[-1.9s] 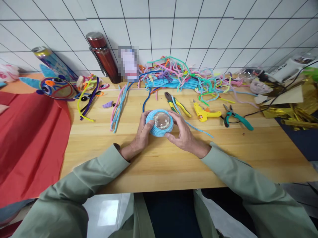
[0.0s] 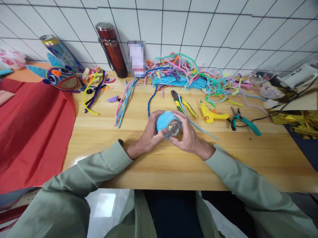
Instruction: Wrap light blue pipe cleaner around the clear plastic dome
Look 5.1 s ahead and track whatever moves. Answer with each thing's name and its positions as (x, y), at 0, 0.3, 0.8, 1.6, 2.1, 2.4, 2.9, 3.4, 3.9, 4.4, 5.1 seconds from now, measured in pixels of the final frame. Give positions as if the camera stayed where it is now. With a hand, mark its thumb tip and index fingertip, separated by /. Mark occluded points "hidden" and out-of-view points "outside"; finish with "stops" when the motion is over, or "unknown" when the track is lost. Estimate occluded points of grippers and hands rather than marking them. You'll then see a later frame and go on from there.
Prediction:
left hand: (167, 131)/(164, 113) (167, 131)/(164, 113) (168, 130)/(165, 113) (169, 131)/(165, 113) (171, 134)/(168, 116) stops
right hand: (166, 137)/(172, 114) (167, 136)/(172, 114) (167, 136)/(172, 114) (168, 137)/(174, 118) (171, 135)/(173, 117) (171, 134)/(173, 117) (173, 133)/(175, 116) (175, 139)/(170, 135) (175, 138)/(170, 132) stops

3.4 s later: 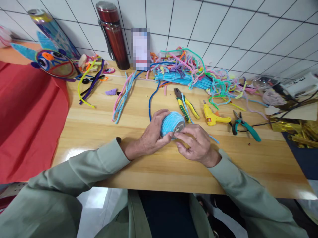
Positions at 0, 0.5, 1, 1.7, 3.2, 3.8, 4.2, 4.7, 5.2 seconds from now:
right hand: (177, 140)/(172, 136) (176, 139)/(172, 133) (175, 139)/(172, 134) (174, 139)/(171, 133) (179, 134)/(179, 131) (184, 130)/(181, 131) (189, 123)/(191, 123) (190, 125)/(194, 126) (190, 125)/(195, 125)

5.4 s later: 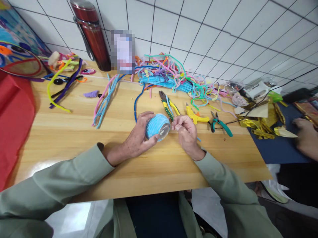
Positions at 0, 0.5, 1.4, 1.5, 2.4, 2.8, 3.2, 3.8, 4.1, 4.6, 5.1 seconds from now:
right hand: (174, 126)/(178, 127) (172, 131)/(172, 127) (167, 146)/(161, 131) (164, 146)/(159, 131) (163, 143)/(159, 132) (172, 134)/(171, 130) (171, 132)/(172, 128) (165, 141)/(160, 132) (164, 140)/(157, 131) (170, 129)/(175, 128) (172, 127)/(177, 128)

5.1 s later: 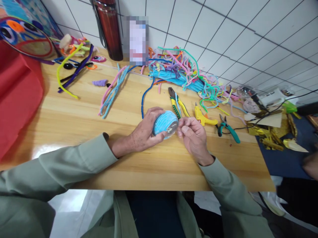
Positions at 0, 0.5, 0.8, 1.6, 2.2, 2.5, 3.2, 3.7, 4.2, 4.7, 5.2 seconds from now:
right hand: (182, 126)/(186, 128) (184, 127)/(188, 128) (184, 127)/(188, 129) (185, 128)/(188, 127) (169, 135)/(174, 112) (167, 135)/(173, 113) (168, 135)/(173, 114) (168, 134)/(173, 113) (183, 123)/(187, 116) (197, 114)/(197, 116) (202, 112)/(197, 117)

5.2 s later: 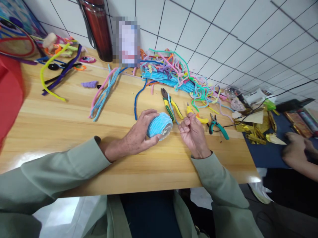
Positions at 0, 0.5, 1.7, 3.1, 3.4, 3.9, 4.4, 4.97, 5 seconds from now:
right hand: (192, 112)/(189, 117) (194, 108)/(190, 115) (160, 149)/(157, 135) (182, 123)/(186, 123) (184, 122)/(185, 123) (183, 123)/(187, 123) (189, 120)/(188, 125) (185, 123)/(187, 124) (185, 123)/(187, 124)

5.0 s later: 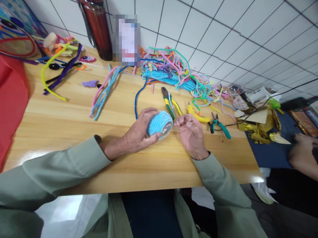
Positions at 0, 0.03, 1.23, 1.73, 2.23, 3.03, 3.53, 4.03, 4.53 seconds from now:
left hand: (159, 135)/(161, 114) (159, 135)/(161, 114) (160, 136)/(160, 113) (159, 133)/(158, 113) (158, 130)/(156, 112) (159, 129)/(157, 111) (157, 126)/(158, 114) (159, 126)/(159, 114) (160, 131)/(161, 117)
right hand: (185, 122)/(188, 123) (185, 122)/(188, 123) (156, 138)/(165, 113) (155, 138)/(163, 113) (153, 139)/(164, 112) (156, 138)/(165, 110) (156, 139)/(164, 112) (156, 138)/(163, 111) (158, 136)/(163, 113)

